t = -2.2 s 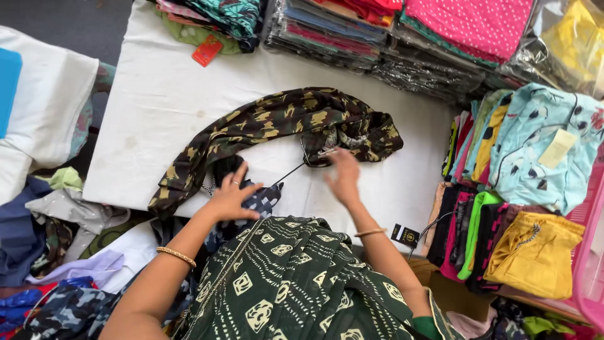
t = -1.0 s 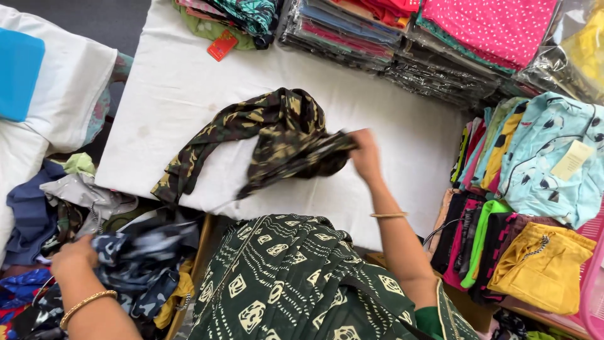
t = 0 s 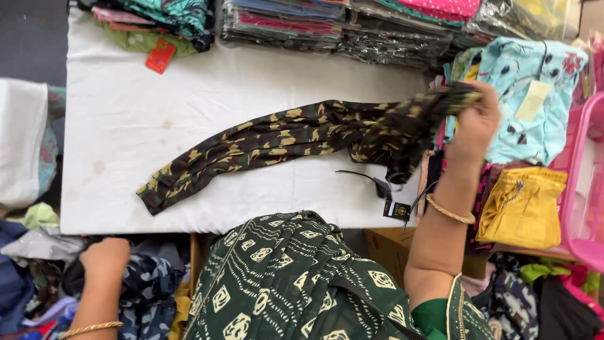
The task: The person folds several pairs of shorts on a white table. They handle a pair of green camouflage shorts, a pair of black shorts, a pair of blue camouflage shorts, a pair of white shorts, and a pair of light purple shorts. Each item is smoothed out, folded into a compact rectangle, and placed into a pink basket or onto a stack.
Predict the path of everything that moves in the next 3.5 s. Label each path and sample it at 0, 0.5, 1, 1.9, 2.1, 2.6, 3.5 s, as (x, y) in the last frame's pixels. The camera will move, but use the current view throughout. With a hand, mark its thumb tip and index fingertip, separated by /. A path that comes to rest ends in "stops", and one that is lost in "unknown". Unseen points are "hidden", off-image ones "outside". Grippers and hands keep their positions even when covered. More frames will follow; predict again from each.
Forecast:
green camouflage pants: (326, 130) (433, 199) (582, 171) (338, 163) (385, 183) (386, 125) (329, 120)
blue camouflage pants: (146, 288) (180, 252) stops
black drawstring shorts: (80, 274) (121, 246) stops
left hand: (123, 241)/(124, 240) (315, 145)/(291, 142) (425, 85)/(442, 61) (265, 178)/(286, 168) (275, 170)/(284, 154) (250, 123)/(259, 118) (227, 125)/(216, 119)
right hand: (465, 95)/(466, 84) (507, 87)/(516, 79) outside (320, 198)/(308, 182) (389, 145)/(382, 141) (377, 187)/(373, 183) (326, 188)/(320, 181)

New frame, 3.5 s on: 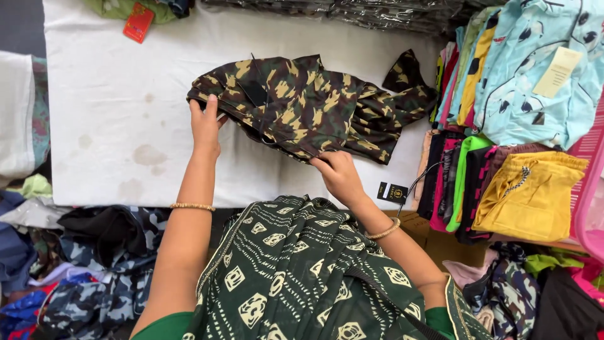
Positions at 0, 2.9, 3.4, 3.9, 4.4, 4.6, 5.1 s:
green camouflage pants: (307, 106) (224, 115) (216, 131) (216, 125) (185, 118) (214, 107) (233, 42)
left hand: (213, 97)/(203, 90) (52, 145)/(27, 131) (65, 166)/(47, 158) (63, 185)/(44, 177) (8, 158)/outside (16, 112)/outside (38, 41)/(17, 21)
right hand: (321, 168)/(314, 161) (374, 158)/(376, 154) (332, 161)/(330, 146) (354, 80)/(348, 76) (411, 98)/(418, 87) (447, 92)/(451, 79) (468, 96)/(467, 89)

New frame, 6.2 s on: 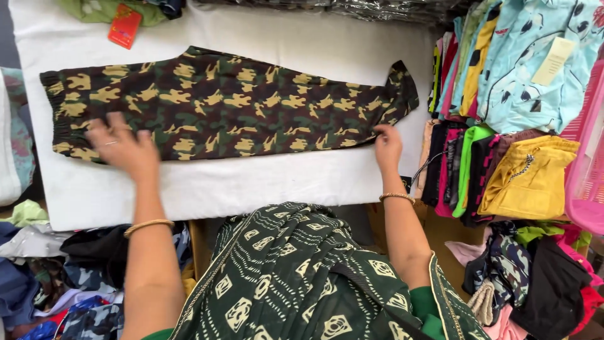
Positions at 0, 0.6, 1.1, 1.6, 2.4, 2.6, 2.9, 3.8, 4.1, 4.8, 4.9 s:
green camouflage pants: (226, 109) (238, 108) (233, 107) (189, 100) (177, 98) (178, 103) (208, 104) (240, 114) (245, 113) (243, 110) (239, 110)
left hand: (144, 133)/(112, 113) (227, 133)/(211, 112) (235, 133)/(212, 109) (216, 105)/(218, 101) (249, 108)/(248, 95) (265, 114)/(258, 96) (229, 125)/(225, 113) (294, 127)/(289, 119) (386, 167)/(403, 149) (292, 149)/(289, 119) (291, 149)/(288, 118)
right hand: (380, 135)/(377, 128) (418, 113)/(424, 109) (416, 109)/(415, 107) (282, 149)/(279, 136) (305, 102)/(298, 99) (297, 103)/(294, 98) (449, 110)/(451, 96) (403, 129)/(406, 121) (408, 117)/(391, 115) (408, 132)/(427, 123) (398, 137)/(417, 140)

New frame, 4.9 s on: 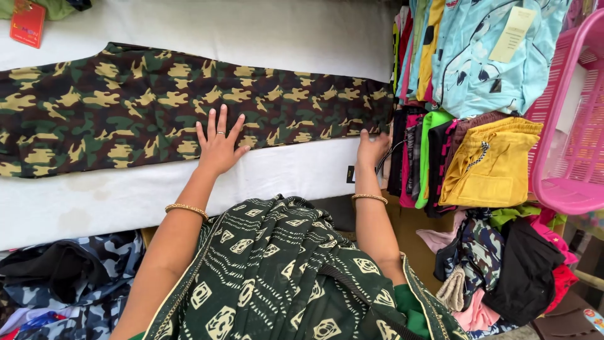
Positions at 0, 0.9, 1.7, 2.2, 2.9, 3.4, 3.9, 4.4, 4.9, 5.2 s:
green camouflage pants: (189, 109) (102, 117) (109, 119) (162, 115) (182, 113) (177, 113) (200, 112) outside outside outside
left hand: (249, 149)/(243, 116) (111, 114)/(146, 99) (102, 143)/(78, 115) (155, 136)/(134, 106) (115, 112)/(132, 101) (123, 120)/(101, 93) (156, 131)/(146, 124) outside outside outside
right hand: (363, 130)/(383, 132) (185, 163)/(182, 137) (267, 103)/(269, 99) (293, 110)/(296, 99) (166, 123)/(170, 88) (264, 121)/(263, 112) (241, 122)/(244, 111) (118, 0)/outside outside outside

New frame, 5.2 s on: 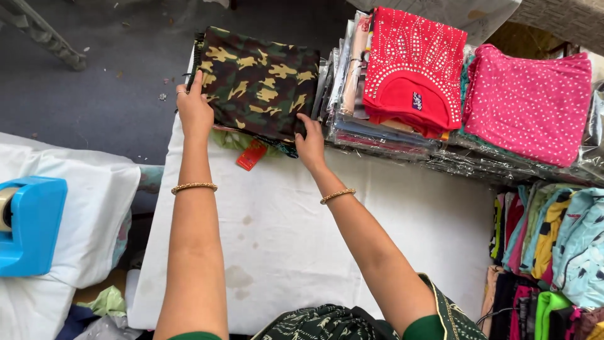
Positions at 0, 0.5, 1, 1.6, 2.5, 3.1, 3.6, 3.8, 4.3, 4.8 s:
green camouflage pants: (257, 83) (259, 90) (267, 81) (278, 70) (313, 212) stops
blue camouflage pants: outside outside outside outside outside outside outside outside (211, 324) (198, 281)
black drawstring shorts: outside outside outside outside outside (168, 329) (347, 255) (362, 214) (452, 234) (326, 209)
left hand: (200, 99)/(200, 73) (216, 113)/(182, 120) (257, 109)/(254, 110) (266, 109)/(247, 113) (178, 274)/(151, 263) outside outside/(405, 336) (341, 303)/(353, 286) (176, 310)/(172, 300) (272, 224)/(258, 213)
right hand: (298, 134)/(299, 114) (296, 151)/(307, 126) (317, 205)/(317, 186) (316, 206)/(315, 187) (305, 257)/(296, 235) (333, 305)/(325, 299) (350, 278)/(349, 255) (449, 220)/(443, 222) (523, 260)/(523, 257) (347, 310)/(337, 298)

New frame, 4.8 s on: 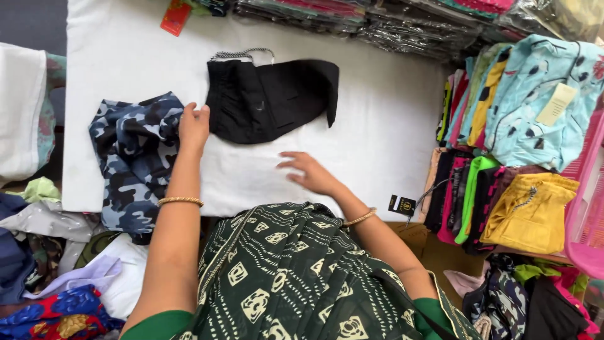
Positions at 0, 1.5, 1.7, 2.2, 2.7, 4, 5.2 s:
black drawstring shorts: (269, 99) (317, 137) (327, 118) (318, 133) (310, 130) (282, 127) outside
left hand: (211, 109)/(199, 103) (239, 111)/(238, 99) (228, 114)/(225, 98) (239, 130)/(235, 107) (248, 142)/(247, 117) (249, 121)/(252, 112) (321, 172)/(323, 165)
right hand: (287, 178)/(276, 166) (392, 148)/(395, 141) (414, 152)/(421, 147) (401, 151)/(406, 148) (374, 138)/(379, 133) (284, 157)/(285, 149) outside

